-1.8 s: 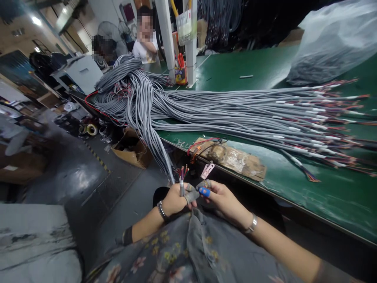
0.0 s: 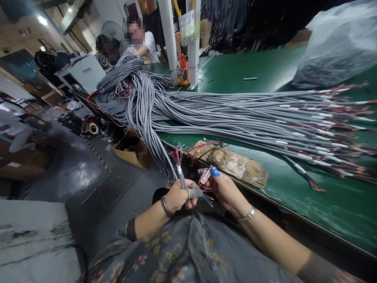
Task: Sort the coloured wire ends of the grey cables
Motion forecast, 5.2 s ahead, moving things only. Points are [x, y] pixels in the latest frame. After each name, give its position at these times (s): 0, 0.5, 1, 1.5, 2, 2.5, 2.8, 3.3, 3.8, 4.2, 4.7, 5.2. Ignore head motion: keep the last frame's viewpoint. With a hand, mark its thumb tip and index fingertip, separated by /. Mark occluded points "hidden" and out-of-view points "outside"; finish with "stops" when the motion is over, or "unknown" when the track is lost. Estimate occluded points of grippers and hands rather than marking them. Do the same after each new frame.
bunch of grey cables with coloured wire ends: [185, 188] [185, 192] [183, 188] [185, 187] [179, 192] [183, 193] [181, 194] [179, 195] [183, 191] [185, 191] [182, 193] [182, 191]
left hand: [205, 191]/[197, 196] [204, 196]/[197, 201] [202, 190]/[195, 196] [205, 191]/[197, 197] [199, 191]/[194, 198] [200, 188]/[197, 197] [198, 191]/[195, 199] [198, 195]/[193, 203] [203, 187]/[199, 196] stops
right hand: [212, 167]/[203, 178] [217, 166]/[202, 177] [209, 169]/[204, 177] [213, 165]/[202, 172] [212, 168]/[201, 174] [205, 183]/[203, 188] [199, 190]/[200, 191] [196, 189]/[195, 191] [214, 168]/[202, 175] [212, 167]/[200, 172] [212, 170]/[202, 173] [210, 170]/[202, 175]

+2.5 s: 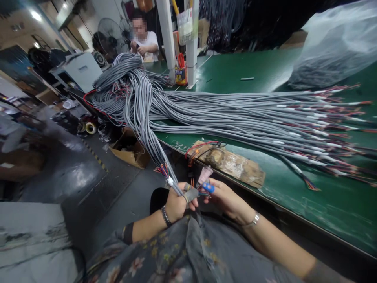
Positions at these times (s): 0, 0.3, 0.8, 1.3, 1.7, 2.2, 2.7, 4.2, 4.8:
left hand: [198, 188]/[195, 197] [197, 191]/[194, 199] [197, 196]/[191, 203] [202, 188]/[197, 196] [203, 188]/[198, 197] [198, 189]/[195, 197] [200, 187]/[197, 196] [198, 191]/[194, 199] [201, 186]/[196, 194]
right hand: [203, 184]/[201, 189] [198, 191]/[199, 192] [194, 189]/[194, 192] [213, 168]/[200, 175] [210, 167]/[198, 172] [210, 170]/[200, 173] [209, 170]/[201, 175] [212, 175]/[202, 182] [213, 170]/[203, 181]

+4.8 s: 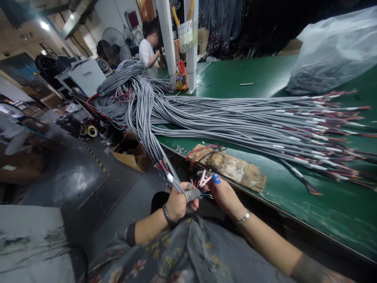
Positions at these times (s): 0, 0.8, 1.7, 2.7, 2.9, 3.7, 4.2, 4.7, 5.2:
left hand: [202, 189]/[197, 197] [202, 197]/[196, 204] [203, 193]/[196, 198] [203, 197]/[197, 204] [202, 195]/[198, 204] [193, 192]/[193, 202] [202, 193]/[198, 200] [204, 194]/[198, 199] [202, 197]/[197, 205]
right hand: [214, 174]/[204, 185] [209, 173]/[201, 178] [213, 171]/[200, 173] [206, 194]/[203, 194] [202, 195]/[203, 197] [208, 186]/[204, 195] [208, 173]/[202, 182] [212, 171]/[200, 177] [212, 174]/[200, 180]

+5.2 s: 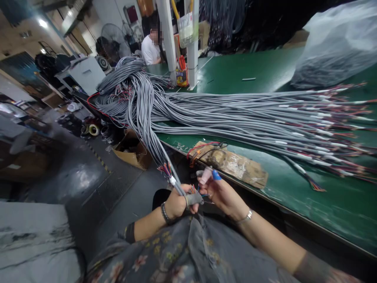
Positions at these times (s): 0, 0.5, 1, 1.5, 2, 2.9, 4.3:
bunch of grey cables with coloured wire ends: [181, 193] [183, 189] [182, 188] [182, 189] [189, 198] [181, 193] [183, 189]
left hand: [202, 194]/[198, 201] [202, 187]/[199, 195] [202, 187]/[198, 195] [202, 190]/[197, 197] [208, 204]/[199, 206] [200, 191]/[196, 202] [203, 187]/[199, 194]
right hand: [212, 171]/[201, 177] [211, 171]/[202, 178] [214, 168]/[200, 177] [215, 169]/[201, 178] [199, 195]/[199, 196] [199, 190]/[202, 195] [211, 171]/[204, 177]

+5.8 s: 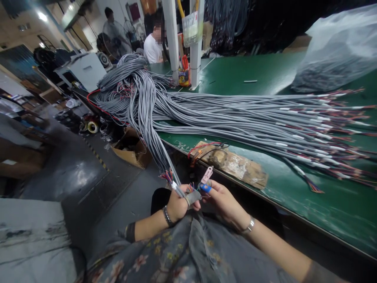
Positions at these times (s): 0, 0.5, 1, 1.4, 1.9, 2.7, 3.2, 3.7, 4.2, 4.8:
bunch of grey cables with coloured wire ends: [182, 194] [186, 193] [188, 192] [184, 196] [188, 194] [193, 201] [184, 195] [186, 199] [178, 191] [187, 192]
left hand: [202, 191]/[198, 201] [206, 187]/[203, 195] [207, 188]/[202, 195] [201, 187]/[197, 194] [205, 187]/[198, 193] [207, 204]/[202, 204] [203, 192]/[198, 202] [206, 201]/[199, 205] [196, 186]/[195, 191] [206, 187]/[202, 194]
right hand: [200, 185]/[202, 190] [212, 170]/[208, 181] [216, 166]/[203, 174] [210, 171]/[203, 176] [211, 172]/[203, 175] [201, 196]/[201, 198] [201, 193]/[203, 195] [198, 193]/[200, 196] [214, 171]/[208, 179] [213, 167]/[200, 172]

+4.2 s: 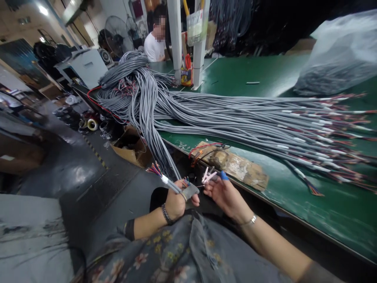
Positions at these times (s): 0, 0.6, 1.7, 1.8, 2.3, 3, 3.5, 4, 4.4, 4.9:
bunch of grey cables with coloured wire ends: [178, 191] [187, 192] [187, 192] [187, 192] [178, 197] [196, 201] [176, 192] [206, 216] [188, 206] [180, 198]
left hand: [196, 186]/[195, 191] [207, 187]/[202, 194] [202, 185]/[197, 190] [203, 186]/[197, 191] [193, 188]/[188, 193] [205, 198]/[207, 205] [195, 196]/[198, 190] [209, 223]/[216, 207] [188, 203]/[196, 199] [190, 187]/[195, 186]
right hand: [215, 172]/[208, 179] [214, 167]/[201, 172] [213, 169]/[205, 173] [212, 169]/[205, 173] [217, 177]/[210, 183] [211, 203]/[207, 202] [194, 204]/[191, 198] [206, 216]/[203, 211] [219, 208]/[213, 204] [198, 202]/[195, 207]

